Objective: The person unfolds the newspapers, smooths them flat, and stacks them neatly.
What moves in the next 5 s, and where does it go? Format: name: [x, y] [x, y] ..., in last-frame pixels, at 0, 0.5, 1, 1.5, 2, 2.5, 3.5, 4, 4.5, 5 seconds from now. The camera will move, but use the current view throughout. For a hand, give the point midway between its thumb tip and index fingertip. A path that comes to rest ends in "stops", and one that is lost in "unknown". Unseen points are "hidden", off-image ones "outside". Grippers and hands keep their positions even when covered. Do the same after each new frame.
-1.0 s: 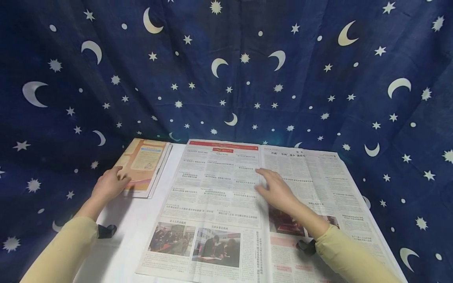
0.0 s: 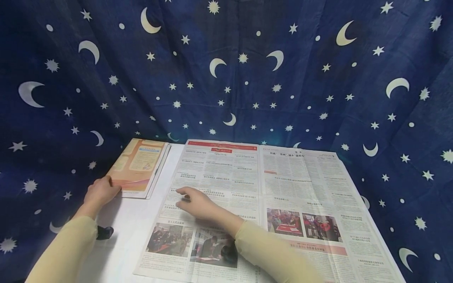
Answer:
newspaper with orange back page: [138, 167] [138, 166] [138, 166] [139, 165] [144, 157] [176, 153] [226, 169] [248, 179] [259, 186] [260, 188]
left hand: [111, 184] [112, 184] [109, 181] [110, 178] [117, 169] [147, 164] [206, 181] [230, 194] [240, 202] [240, 200]
right hand: [176, 198] [167, 197] [163, 197] [164, 197] [171, 188] [190, 168] [243, 180] [266, 191] [277, 198] [280, 203]

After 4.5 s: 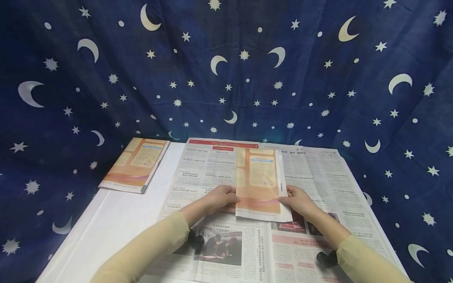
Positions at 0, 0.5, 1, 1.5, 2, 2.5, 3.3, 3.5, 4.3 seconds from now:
newspaper with orange back page: [261, 184] [263, 186] [262, 187] [262, 187] [261, 187] [260, 188] [256, 181] [252, 179] [234, 185]
left hand: [242, 200] [242, 198] [240, 198] [240, 196] [243, 198] [242, 202] [243, 188] [241, 176] [198, 174]
right hand: [280, 195] [282, 200] [285, 204] [288, 203] [288, 203] [289, 190] [270, 181] [260, 173] [262, 183]

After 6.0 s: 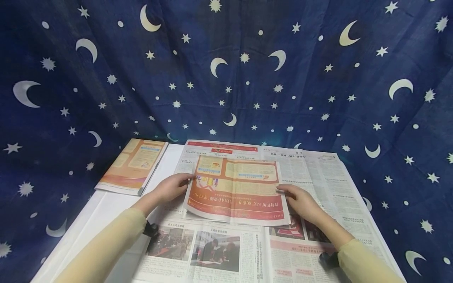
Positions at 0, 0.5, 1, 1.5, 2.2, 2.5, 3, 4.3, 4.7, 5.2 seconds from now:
newspaper with orange back page: [236, 189] [235, 188] [235, 188] [237, 188] [239, 191] [241, 194] [245, 192] [256, 208] [256, 212] [257, 212]
left hand: [193, 181] [197, 178] [195, 176] [195, 171] [196, 164] [197, 165] [200, 160] [212, 181] stops
right hand: [282, 193] [277, 184] [278, 182] [287, 178] [285, 178] [281, 176] [291, 169] [301, 180] [304, 191] [306, 195]

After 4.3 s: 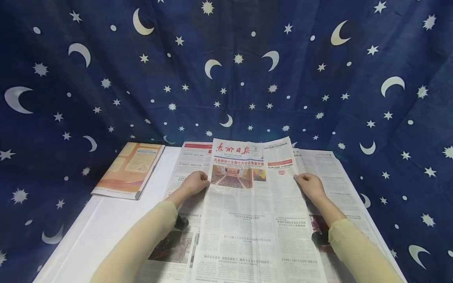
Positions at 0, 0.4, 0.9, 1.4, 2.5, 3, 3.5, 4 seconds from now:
newspaper with orange back page: [253, 208] [254, 212] [255, 212] [255, 212] [255, 214] [256, 215] [255, 216] [258, 218]
left hand: [209, 183] [209, 184] [209, 181] [233, 185] [261, 206] [262, 206] [264, 203] [276, 196]
right hand: [298, 179] [301, 190] [303, 194] [303, 195] [303, 193] [299, 194] [289, 195] [282, 192]

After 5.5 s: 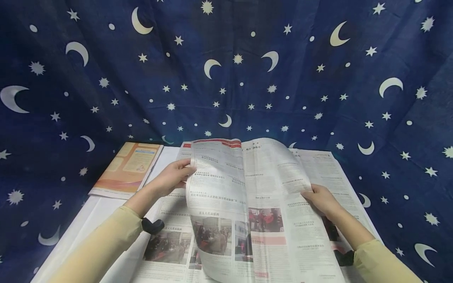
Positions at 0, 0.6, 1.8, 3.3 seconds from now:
newspaper with orange back page: [248, 208] [243, 208] [248, 209] [257, 210]
left hand: [199, 165] [172, 169] [165, 184] [165, 190]
right hand: [304, 192] [321, 193] [346, 206] [362, 207]

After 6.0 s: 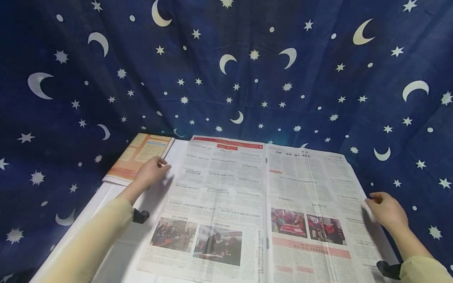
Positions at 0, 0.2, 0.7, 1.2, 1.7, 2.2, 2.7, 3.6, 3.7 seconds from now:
newspaper with orange back page: [139, 158] [139, 158] [139, 158] [144, 161] [145, 160] [148, 158] [164, 141] [232, 171] [238, 173]
left hand: [167, 167] [158, 158] [123, 167] [112, 172] [113, 175] [116, 166] [134, 152] [212, 175] [218, 177]
right hand: [376, 199] [352, 187] [260, 181] [199, 198] [184, 193] [186, 193] [197, 174] [257, 172] [264, 174]

